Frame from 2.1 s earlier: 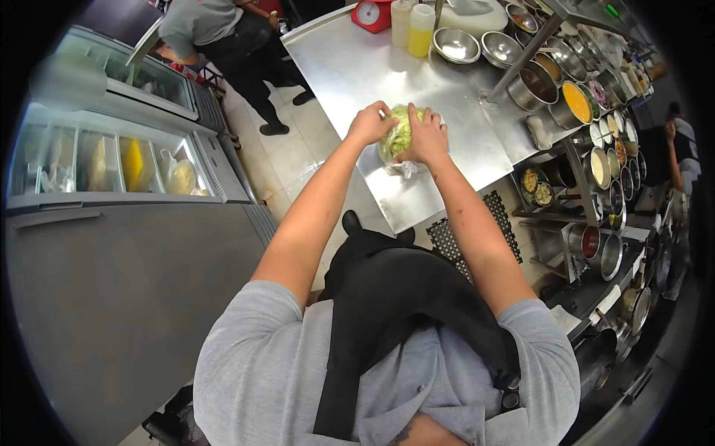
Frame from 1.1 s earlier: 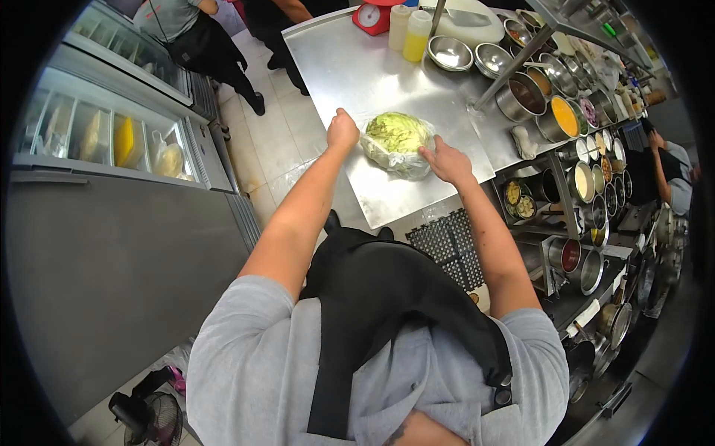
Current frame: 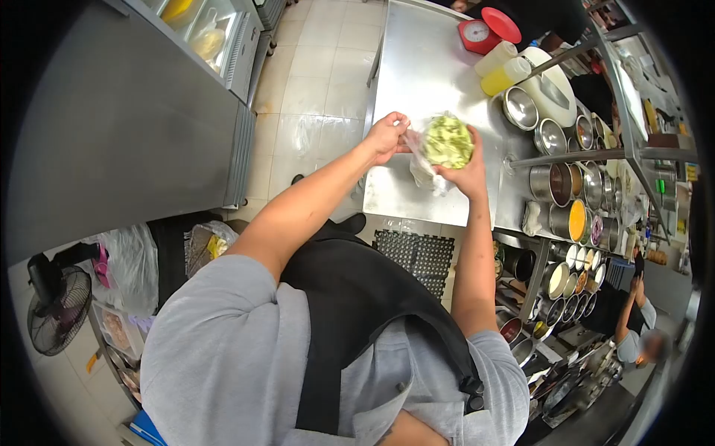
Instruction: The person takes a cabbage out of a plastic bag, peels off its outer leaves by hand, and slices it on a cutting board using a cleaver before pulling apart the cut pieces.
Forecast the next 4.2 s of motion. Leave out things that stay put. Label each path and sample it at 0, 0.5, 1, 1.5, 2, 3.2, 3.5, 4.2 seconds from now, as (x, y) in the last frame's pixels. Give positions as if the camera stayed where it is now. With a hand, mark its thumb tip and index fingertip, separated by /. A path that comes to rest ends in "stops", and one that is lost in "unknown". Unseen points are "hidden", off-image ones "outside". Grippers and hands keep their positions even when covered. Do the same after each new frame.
pale green cabbage: (448, 143) (377, 140) (220, 208) (170, 268) (160, 296) (158, 324) (160, 325) (165, 333)
clear plastic bag: (425, 163) (309, 187) (194, 270) (184, 266) (154, 324) hidden hidden hidden
bunch of outer cabbage leaves: hidden hidden hidden hidden hidden (141, 294) (142, 274) (145, 299)
left hand: (408, 119)/(408, 122) (281, 163)/(289, 163) (187, 282)/(183, 274) (191, 275)/(189, 272) (155, 325)/(161, 300) (156, 344)/(153, 322) (158, 350)/(156, 323) (162, 355)/(156, 330)
right hand: (435, 169)/(466, 126) (383, 176)/(376, 133) (219, 204)/(202, 192) (154, 259)/(147, 263) (147, 290)/(148, 285) (134, 289)/(138, 293) (136, 271)/(139, 274) (140, 298)/(148, 300)

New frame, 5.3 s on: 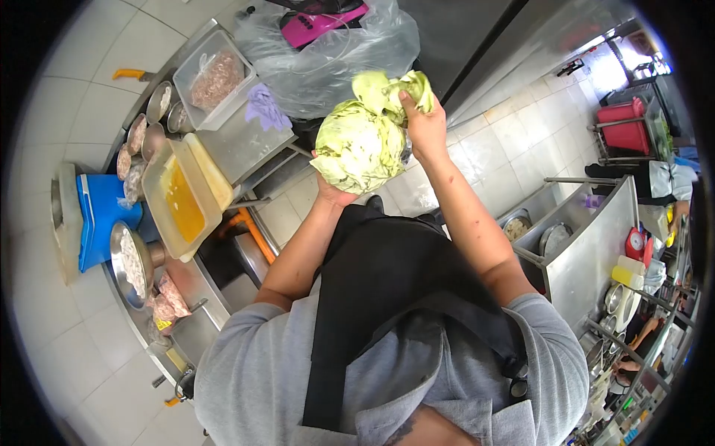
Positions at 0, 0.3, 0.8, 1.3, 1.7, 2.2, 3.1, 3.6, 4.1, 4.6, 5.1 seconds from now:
pale green cabbage: (357, 147) (346, 145) (350, 148) (353, 151) (343, 152) (340, 153) (310, 158) (343, 161) (340, 154) (326, 148) (326, 138)
bunch of outer cabbage leaves: (400, 93) (391, 97) (382, 120) (380, 126) (376, 131) (373, 132) (376, 139) hidden hidden hidden hidden
left hand: (308, 150)/(354, 128) (299, 154)/(338, 128) (306, 159)/(340, 136) (305, 161)/(343, 141) (295, 159)/(334, 138) (292, 161)/(330, 138) (281, 145)/(318, 124) (303, 136)/(353, 126) (297, 139)/(346, 126) (283, 143)/(323, 126) (291, 136)/(329, 117)
right hand: (403, 92)/(404, 87) (386, 112)/(394, 94) (378, 140)/(377, 111) (381, 147)/(381, 112) (382, 146)/(374, 116) (378, 151)/(369, 118) (391, 136)/(408, 131) (342, 156)/(321, 135) (357, 108)/(346, 92) (359, 122)/(366, 95) (329, 153)/(322, 125)

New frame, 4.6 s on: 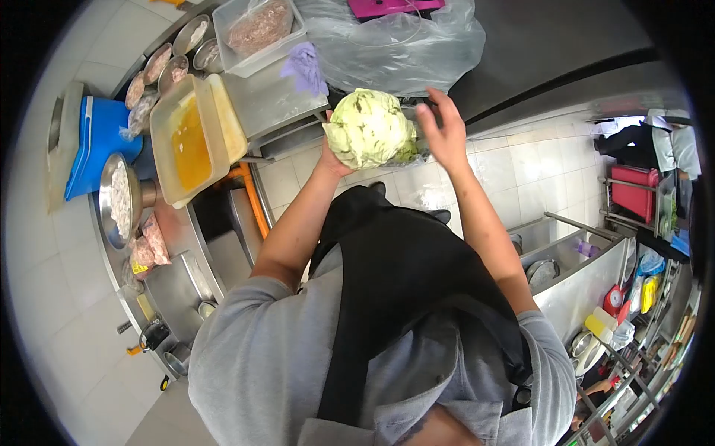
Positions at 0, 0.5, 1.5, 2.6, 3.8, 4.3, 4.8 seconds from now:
right hand: (414, 115)/(428, 91) (380, 139)/(383, 109) (418, 115)/(416, 104) (391, 129)/(392, 115) (411, 130)/(411, 117) (399, 139)/(405, 114) (404, 141)/(405, 118)

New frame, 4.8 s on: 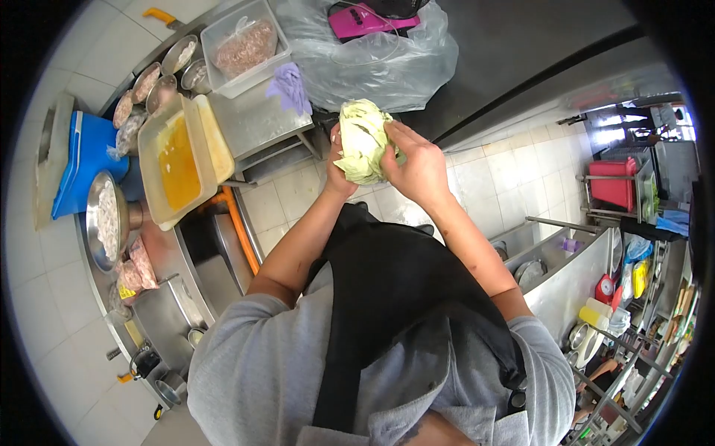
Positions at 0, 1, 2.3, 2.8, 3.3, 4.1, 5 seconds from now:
pale green cabbage: (364, 140) (367, 157) (380, 135) (379, 137) (373, 142) (348, 122) (444, 122)
left hand: (334, 133)/(353, 119) (350, 134)/(374, 120) (357, 118)/(369, 108) (356, 122)/(365, 111) (351, 125)/(363, 116) (330, 111)/(355, 101) (427, 109)/(447, 105)
right hand: (391, 148)/(390, 127) (376, 139)/(360, 122) (397, 118)/(397, 113) (402, 123)/(396, 117) (406, 141)/(400, 123) (402, 135)/(413, 111) (472, 151)/(487, 129)

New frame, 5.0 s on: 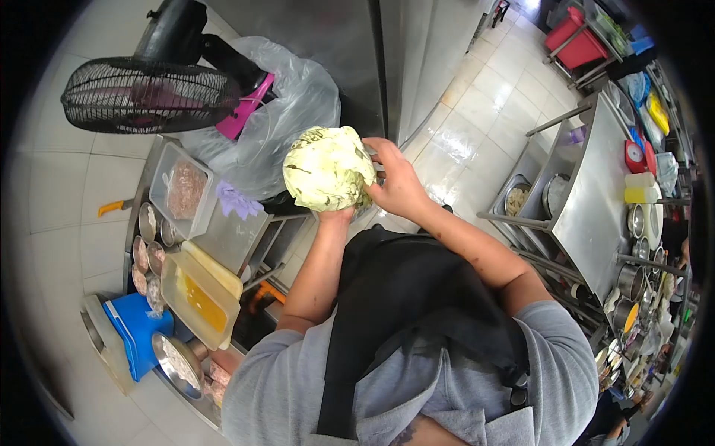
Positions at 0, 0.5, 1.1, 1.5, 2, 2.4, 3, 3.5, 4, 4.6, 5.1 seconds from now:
pale green cabbage: (328, 168) (318, 171) (286, 217) (317, 205) (340, 181) (319, 197) (472, 130) (606, 142) (607, 94) (611, 68) (613, 61)
torn cabbage leaf: hidden (384, 143) (348, 150) hidden hidden hidden hidden hidden hidden hidden hidden
small cabbage leaf scrap: hidden hidden hidden hidden (379, 157) (389, 128) hidden hidden hidden hidden hidden
left hand: (309, 168)/(328, 144) (297, 173)/(320, 145) (265, 207)/(291, 178) (303, 185)/(327, 166) (330, 162)/(361, 146) (298, 175)/(336, 153) (476, 111)/(489, 118) (617, 112)/(611, 102) (596, 67)/(598, 85) (607, 57)/(609, 70) (614, 54)/(612, 61)
right hand: (369, 173)/(366, 142) (371, 146)/(370, 144) (354, 150)/(358, 149) (335, 197)/(333, 168) (378, 160)/(376, 153) (392, 127)/(386, 127) (522, 138)/(493, 140) (626, 153)/(612, 127) (626, 110)/(617, 90) (630, 85)/(621, 83) (638, 94)/(632, 96)

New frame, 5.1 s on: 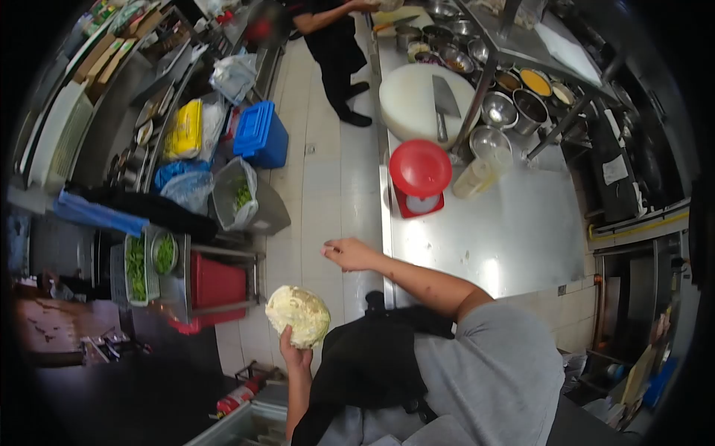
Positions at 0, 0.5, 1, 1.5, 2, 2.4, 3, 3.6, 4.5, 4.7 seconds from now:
pale green cabbage: (297, 316) (272, 215) (323, 127) (372, 88) (398, 85) (404, 81) (387, 68) stops
steel cleaver: (444, 99) (444, 99) (444, 99) (444, 99) (444, 95) (438, 88) (423, 74) stops
left hand: (288, 327)/(292, 312) (260, 219)/(265, 207) (311, 123)/(318, 115) (368, 81)/(373, 76) (406, 74)/(404, 73) (402, 57)/(411, 71) (316, 113)/(320, 113) (261, 186)/(264, 188) (261, 181)/(264, 183) (257, 180)/(260, 182)
right hand: (323, 250)/(325, 250) (293, 207)/(303, 206) (328, 149)/(340, 152) (419, 96)/(425, 100) (433, 111)/(444, 107) (430, 102)/(441, 98) (378, 74)/(392, 55) (376, 66)/(391, 54) (375, 63)/(389, 54) (383, 58)/(398, 52)

